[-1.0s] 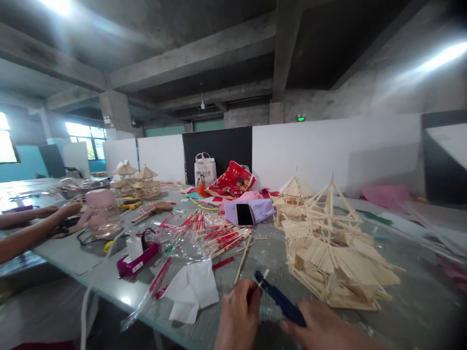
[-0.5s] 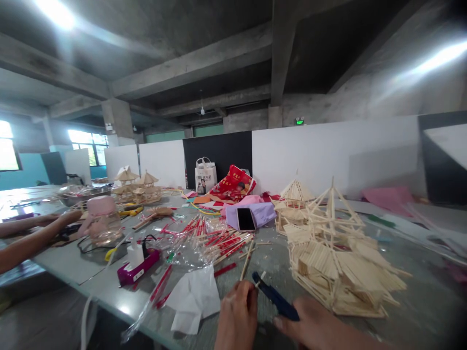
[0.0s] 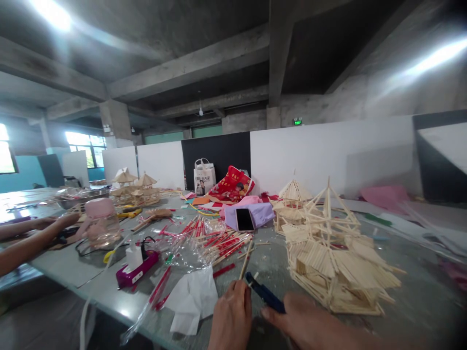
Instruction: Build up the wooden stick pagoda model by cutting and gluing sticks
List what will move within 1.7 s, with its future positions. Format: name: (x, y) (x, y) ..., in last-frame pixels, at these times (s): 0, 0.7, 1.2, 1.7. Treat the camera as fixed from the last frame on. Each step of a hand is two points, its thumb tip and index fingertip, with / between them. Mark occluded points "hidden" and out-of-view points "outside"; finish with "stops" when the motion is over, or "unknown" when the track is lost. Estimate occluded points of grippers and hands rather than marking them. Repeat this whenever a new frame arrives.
dark blue cutting pliers: (269, 293) (261, 289) (262, 287) (255, 295)
short wooden stick: (252, 280) (239, 281) (242, 276) (217, 278)
left hand: (244, 289)/(250, 298) (237, 293)/(247, 292) (240, 290)/(248, 289) (226, 254)/(227, 262)

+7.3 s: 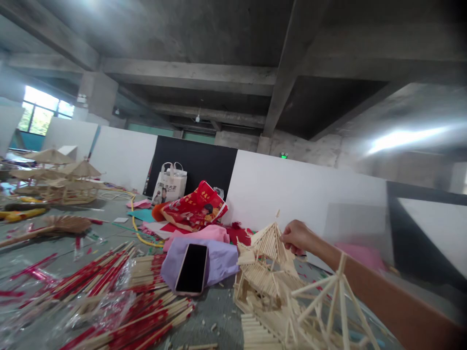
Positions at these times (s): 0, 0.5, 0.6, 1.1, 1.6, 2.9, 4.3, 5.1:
short wooden stick: hidden (311, 248) (339, 239) outside (371, 348) (363, 345) hidden hidden
right hand: (280, 241)/(285, 244) (309, 235)/(314, 241) (336, 232)/(341, 239) (381, 340)/outside (361, 326)/outside (356, 325)/outside unknown

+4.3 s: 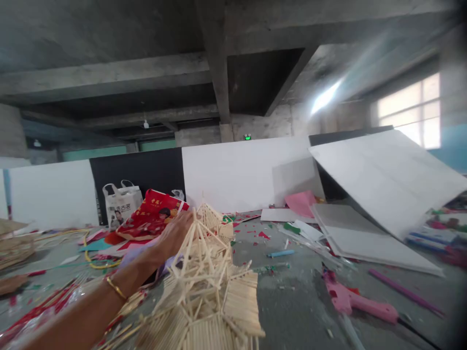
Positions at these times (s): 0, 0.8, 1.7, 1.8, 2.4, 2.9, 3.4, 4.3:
short wooden stick: hidden hidden outside outside (205, 259) (204, 255) stops

